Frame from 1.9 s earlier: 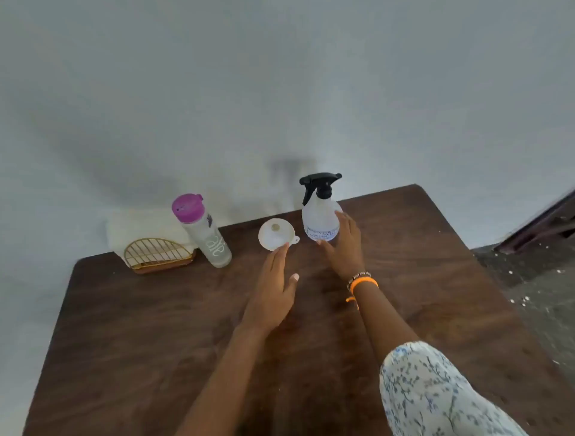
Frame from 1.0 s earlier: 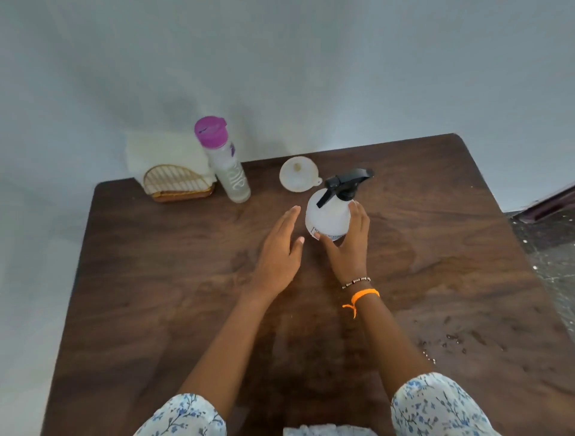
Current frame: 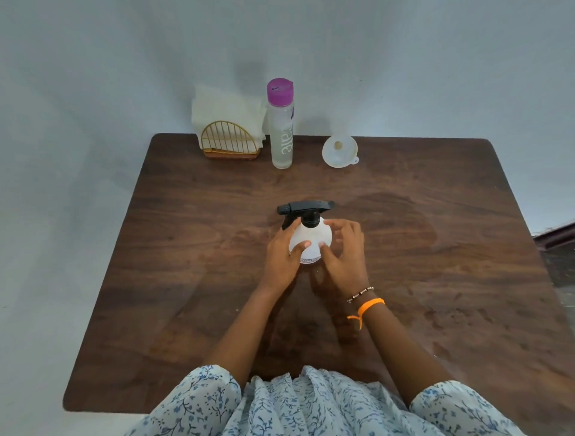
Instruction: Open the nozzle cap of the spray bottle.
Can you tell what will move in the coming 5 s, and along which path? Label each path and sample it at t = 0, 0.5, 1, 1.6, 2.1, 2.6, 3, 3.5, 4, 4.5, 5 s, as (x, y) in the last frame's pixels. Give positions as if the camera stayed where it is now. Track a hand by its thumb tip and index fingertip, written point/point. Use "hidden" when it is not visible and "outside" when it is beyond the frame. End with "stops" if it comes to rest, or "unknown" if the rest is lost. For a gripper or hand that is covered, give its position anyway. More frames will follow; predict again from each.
black spray nozzle with tube: (307, 211) (307, 212) (312, 216) (313, 217) (313, 216) (315, 219) (314, 219) (314, 218) (320, 213) (311, 220) (343, 181)
right hand: (321, 245)/(324, 225) (296, 220)/(312, 215) (305, 229)/(306, 214) (313, 231)/(312, 211) (312, 229)/(314, 210) (314, 229)/(312, 209) (310, 227)/(310, 208) (300, 230)/(312, 207) (304, 234)/(311, 207) (303, 233)/(304, 210) (327, 201)/(332, 182)

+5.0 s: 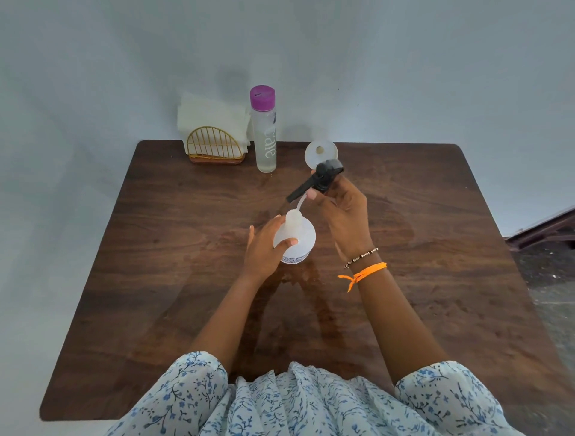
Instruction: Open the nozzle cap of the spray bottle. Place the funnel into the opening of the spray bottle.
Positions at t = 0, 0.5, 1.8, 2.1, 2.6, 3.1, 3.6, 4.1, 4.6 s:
black spray nozzle with tube: (322, 177) (393, 128) (329, 218) (327, 215) (329, 220) stops
white plastic funnel: (321, 153) (321, 153) (321, 153) (321, 153) (321, 153) (316, 170) (318, 170) (302, 189) (293, 199)
left hand: (292, 232)/(283, 213) (292, 234)/(283, 214) (294, 238)/(285, 216) (288, 237)/(293, 208) (279, 197)/(291, 190) (273, 207)/(286, 194) (283, 231)/(284, 206) (302, 220)/(289, 201) (301, 220)/(291, 203)
right hand: (308, 196)/(312, 177) (359, 140)/(358, 130) (319, 232)/(334, 233) (333, 217)/(344, 218) (330, 162)/(341, 149) (333, 168)/(329, 169) (335, 175)/(332, 164) (324, 179)/(318, 171) (314, 183)/(309, 186)

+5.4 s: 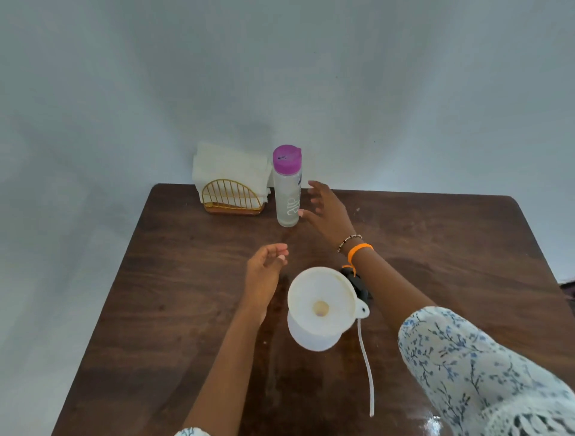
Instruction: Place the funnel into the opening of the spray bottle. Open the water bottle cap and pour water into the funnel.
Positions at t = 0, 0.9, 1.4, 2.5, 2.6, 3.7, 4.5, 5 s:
clear water bottle: (287, 198) (325, 165) (407, 58) (408, 83) (407, 87) (363, 137) (367, 151) (383, 154)
purple bottle cap: (287, 159) (334, 84) outside hidden hidden outside outside outside
left hand: (283, 256)/(288, 245) (317, 210)/(296, 165) (424, 143)/(372, 51) (424, 158)/(356, 66) (418, 161)/(355, 72) (418, 200)/(375, 144) (426, 168)/(343, 93) (448, 169)/(358, 97)
right hand: (297, 213)/(308, 187) (313, 163)/(331, 135) outside unknown

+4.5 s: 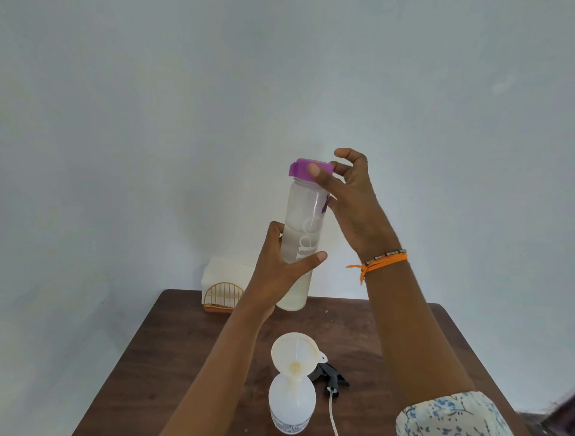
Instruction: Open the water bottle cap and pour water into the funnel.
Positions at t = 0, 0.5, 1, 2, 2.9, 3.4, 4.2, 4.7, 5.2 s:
clear water bottle: (303, 241) (307, 241) (306, 241) (312, 236) (319, 238) (323, 240) (325, 242) (328, 262) (326, 264)
purple bottle cap: (311, 170) (319, 171) (316, 169) (323, 163) (337, 165) (337, 163) (371, 206) (357, 323) (356, 400)
left hand: (323, 247)/(295, 224) (329, 247)/(299, 225) (328, 244)/(298, 222) (332, 238)/(303, 216) (337, 241)/(311, 218) (342, 244)/(317, 224) (346, 252)/(320, 227) (348, 280)/(326, 251) (343, 283)/(323, 256)
right hand: (308, 167)/(332, 151) (307, 163)/(343, 143) (302, 170)/(340, 145) (322, 163)/(350, 137) (346, 162)/(351, 143) (338, 157)/(327, 150) (381, 203)/(375, 194) (352, 325)/(355, 311) (346, 409)/(357, 389)

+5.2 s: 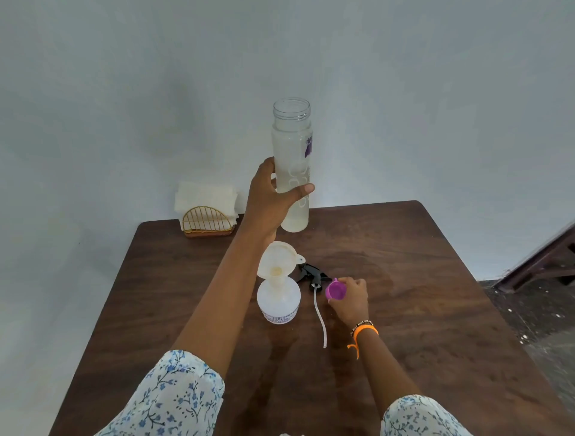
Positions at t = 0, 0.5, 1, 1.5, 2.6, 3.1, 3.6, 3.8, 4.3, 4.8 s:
clear water bottle: (293, 165) (291, 172) (299, 175) (318, 197) (321, 241) stops
purple bottle cap: (336, 290) (333, 304) stops
left hand: (313, 183)/(290, 158) (309, 187)/(283, 163) (312, 192)/(296, 163) (271, 229)/(252, 200) (293, 277)/(263, 240) stops
right hand: (328, 299)/(338, 282) (325, 264)/(330, 258) (279, 160)/(298, 140) (297, 185)/(311, 163) (292, 251)/(299, 223) (292, 253)/(295, 229) (294, 254)/(293, 230) (295, 252)/(292, 230) (298, 257)/(291, 231) (298, 259)/(291, 235)

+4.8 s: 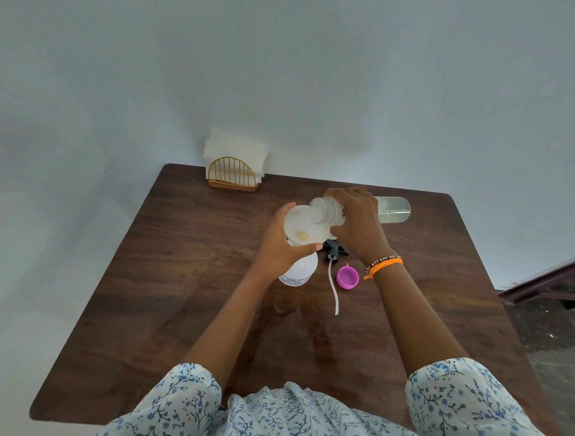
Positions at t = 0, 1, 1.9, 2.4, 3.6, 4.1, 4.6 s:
clear water bottle: (358, 210) (355, 207) (352, 203) stops
right hand: (328, 225)/(325, 199) (329, 225)/(322, 197) (328, 221)/(319, 195) (329, 221)/(318, 195) (328, 219)/(319, 194) (329, 219)/(317, 191) (330, 218)/(318, 189)

